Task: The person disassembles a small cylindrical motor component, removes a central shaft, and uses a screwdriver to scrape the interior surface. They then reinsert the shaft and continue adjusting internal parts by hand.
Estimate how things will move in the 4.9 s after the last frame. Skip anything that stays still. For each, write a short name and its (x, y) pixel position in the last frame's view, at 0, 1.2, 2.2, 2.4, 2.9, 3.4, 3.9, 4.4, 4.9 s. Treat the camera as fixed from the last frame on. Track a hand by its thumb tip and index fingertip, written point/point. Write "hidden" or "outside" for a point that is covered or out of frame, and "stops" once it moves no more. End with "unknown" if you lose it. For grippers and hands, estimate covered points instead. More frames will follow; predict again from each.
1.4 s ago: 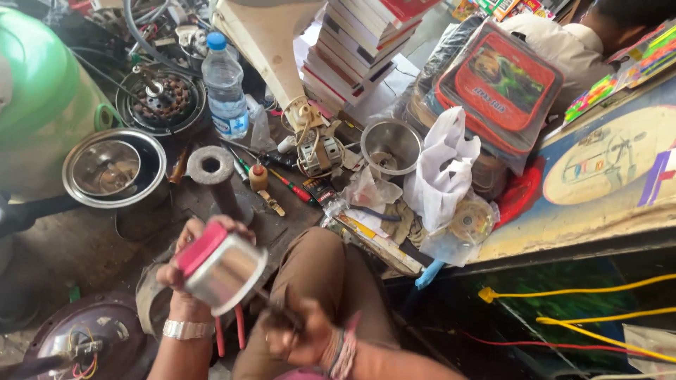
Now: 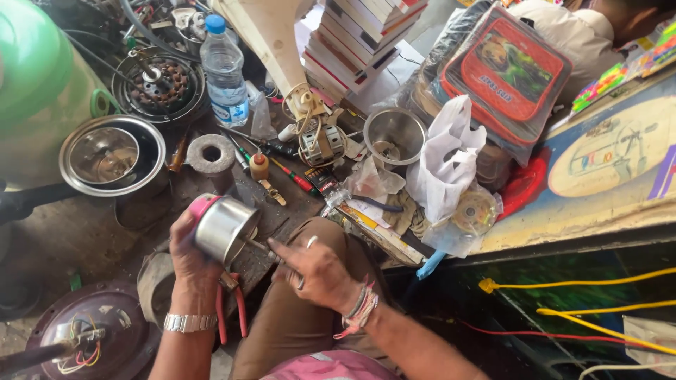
small steel mixer jar with pink base: (224, 229) (222, 246) (222, 261) (227, 223) (229, 214) (225, 225) (224, 231) (218, 223) (212, 233)
T-handle wrench with long reamer bit: (258, 246) (261, 270) (267, 284) (261, 241) (266, 240) (264, 243) (265, 253) (261, 249) (256, 257)
left hand: (183, 216)/(213, 196) (176, 244)/(202, 211) (166, 266)/(199, 227) (186, 211)/(214, 187) (174, 216)/(209, 188) (176, 226)/(207, 197) (181, 237)/(206, 203) (170, 232)/(199, 192) (173, 238)/(205, 204)
right hand: (277, 276)/(269, 248) (266, 279)/(248, 269) (278, 266)/(256, 266) (284, 261)/(278, 244) (274, 277)/(270, 250) (291, 247)/(273, 247) (294, 243)/(275, 254) (288, 241)/(265, 250) (276, 254)/(260, 257)

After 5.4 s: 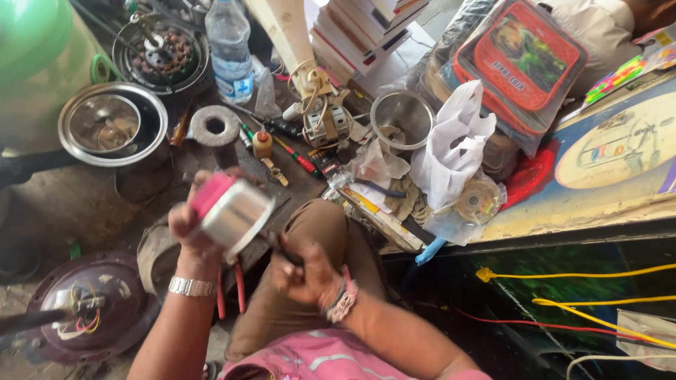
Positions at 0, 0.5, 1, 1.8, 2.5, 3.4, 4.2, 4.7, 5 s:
small steel mixer jar with pink base: (233, 212) (232, 237) (228, 221) (222, 195) (219, 201) (217, 222) (218, 210) (216, 201) (216, 202)
T-handle wrench with long reamer bit: (275, 243) (269, 262) (268, 246) (261, 221) (246, 217) (261, 252) (253, 229) (231, 213) (235, 214)
left hand: (191, 214)/(221, 180) (188, 236)/(212, 199) (182, 215)/(220, 182) (177, 186)/(208, 167) (179, 186)/(204, 175) (164, 220)/(201, 185) (181, 193)/(212, 173) (166, 191)/(197, 180) (165, 191)/(198, 177)
right hand: (284, 240)/(269, 240) (277, 256)/(263, 256) (274, 251)/(261, 248) (278, 210)/(262, 233) (263, 231)/(255, 218) (273, 229)/(258, 239) (291, 209)/(270, 232) (258, 224)/(235, 223) (261, 237)/(248, 222)

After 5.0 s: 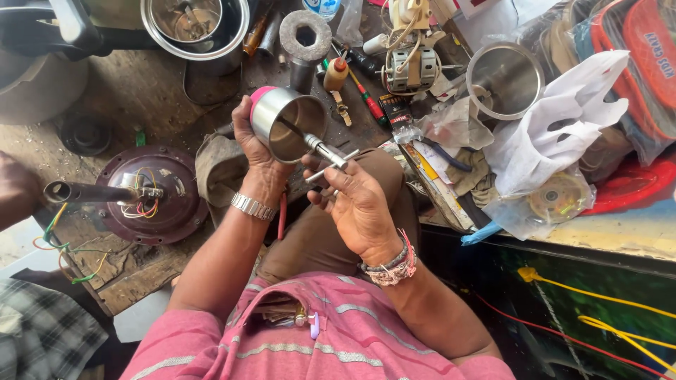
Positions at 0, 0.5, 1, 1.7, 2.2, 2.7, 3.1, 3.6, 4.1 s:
small steel mixer jar with pink base: (287, 123) (295, 130) (311, 129) (297, 130) (297, 114) (293, 118) (296, 131) (292, 123) (289, 120)
T-handle wrench with long reamer bit: (312, 140) (323, 152) (330, 168) (330, 159) (317, 132) (316, 136) (324, 149) (323, 136) (325, 132)
left hand: (241, 99)/(275, 92) (256, 105)/(294, 96) (265, 111)/(302, 88) (262, 106)/(292, 100) (248, 93)/(285, 85) (247, 93)/(283, 85) (273, 100)/(286, 105) (255, 92)/(273, 94) (252, 87)/(271, 89)
right hand: (332, 172)/(321, 153) (335, 172)/(331, 143) (344, 177)/(330, 181) (352, 169)/(326, 183) (348, 156)/(321, 155) (335, 155)/(326, 145) (346, 169)/(331, 160) (338, 164)/(341, 134) (340, 171)/(346, 147)

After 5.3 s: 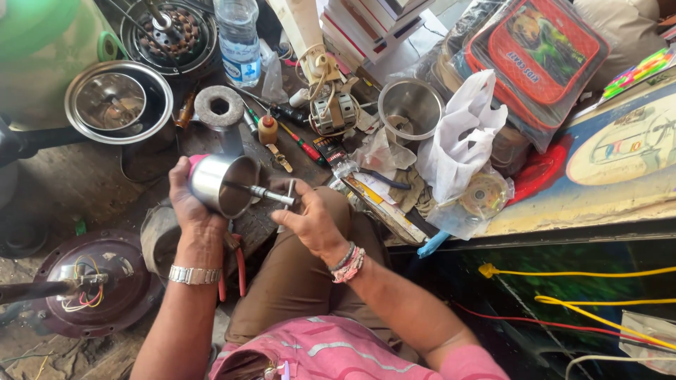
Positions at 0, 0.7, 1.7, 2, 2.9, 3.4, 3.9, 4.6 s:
small steel mixer jar with pink base: (224, 184) (237, 186) (216, 194) (220, 195) (201, 188) (213, 190) (234, 189) (244, 185)
T-handle wrench with long reamer bit: (257, 190) (264, 201) (256, 216) (253, 213) (292, 135) stops
left hand: (180, 158)/(198, 157) (200, 158)/(215, 158) (149, 195)/(194, 154) (174, 164)/(193, 166) (164, 179)/(187, 169) (174, 182)/(199, 173) (196, 176)/(224, 172) (210, 170)/(234, 170)
right hand: (278, 210)/(275, 185) (285, 209)/(277, 210) (275, 245)/(257, 227) (286, 231)/(260, 216) (296, 159)/(295, 151) (273, 168)/(280, 150) (266, 174)/(266, 165) (254, 191)/(256, 181)

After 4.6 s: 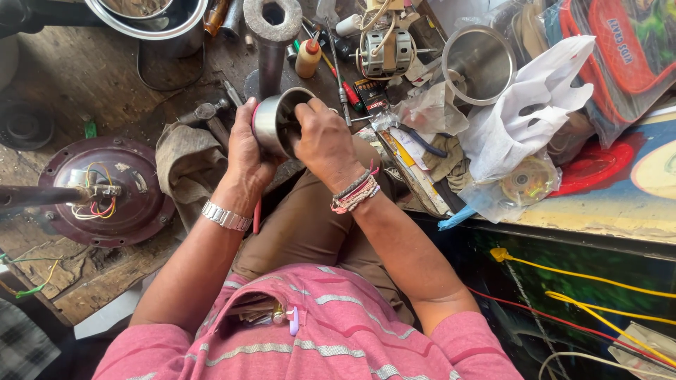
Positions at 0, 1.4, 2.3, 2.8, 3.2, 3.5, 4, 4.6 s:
small steel mixer jar with pink base: (283, 122) (361, 95) (292, 119) (302, 130) (277, 133) (274, 137) (266, 138) (257, 140)
metal mixer blade with shaft: hidden (352, 105) (292, 121) hidden hidden hidden hidden hidden
left hand: (249, 98)/(274, 103) (167, 86)/(247, 85) (265, 118)/(263, 108) (304, 149)/(307, 126) (285, 149)/(280, 129) (278, 149)/(275, 131) (286, 140)/(288, 123) (296, 130)/(300, 117)
right hand: (295, 131)/(299, 121) (355, 136)/(365, 127) (320, 147)/(338, 113) (339, 113)/(315, 101) (332, 130)/(315, 111) (321, 131)/(312, 122) (320, 126)/(352, 153) (315, 165)/(325, 97)

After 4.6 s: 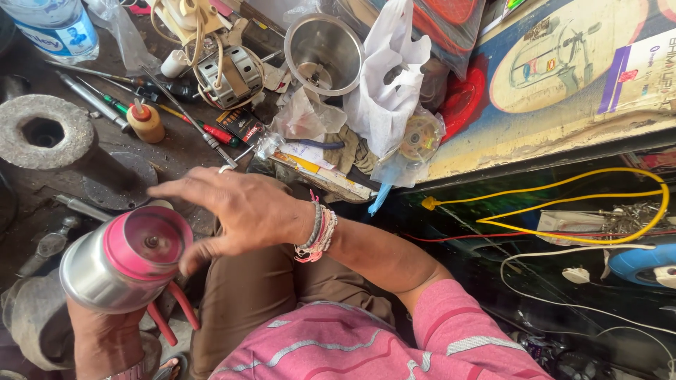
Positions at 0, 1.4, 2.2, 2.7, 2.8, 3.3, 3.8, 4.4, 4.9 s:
small steel mixer jar with pink base: (125, 260) (172, 193) (163, 173) (156, 161) stops
metal mixer blade with shaft: hidden (98, 247) (105, 241) (103, 243) (108, 245) (107, 243) (149, 229) (152, 228) (154, 239)
left hand: (160, 230)/(158, 210) (100, 257)/(85, 244) (107, 252)/(93, 242) (106, 254)/(92, 243) (109, 253)/(95, 243) (108, 250)/(96, 241) (147, 237)/(141, 225) (150, 238)/(147, 223) (148, 244)/(147, 226)
right hand: (192, 272)/(160, 195) (185, 217)/(177, 147) (172, 185)/(150, 126) (199, 182)/(203, 169) (202, 191)/(205, 183) (186, 200)/(192, 190) (167, 216)/(161, 207) (170, 221)/(164, 207) (171, 243)/(149, 231)

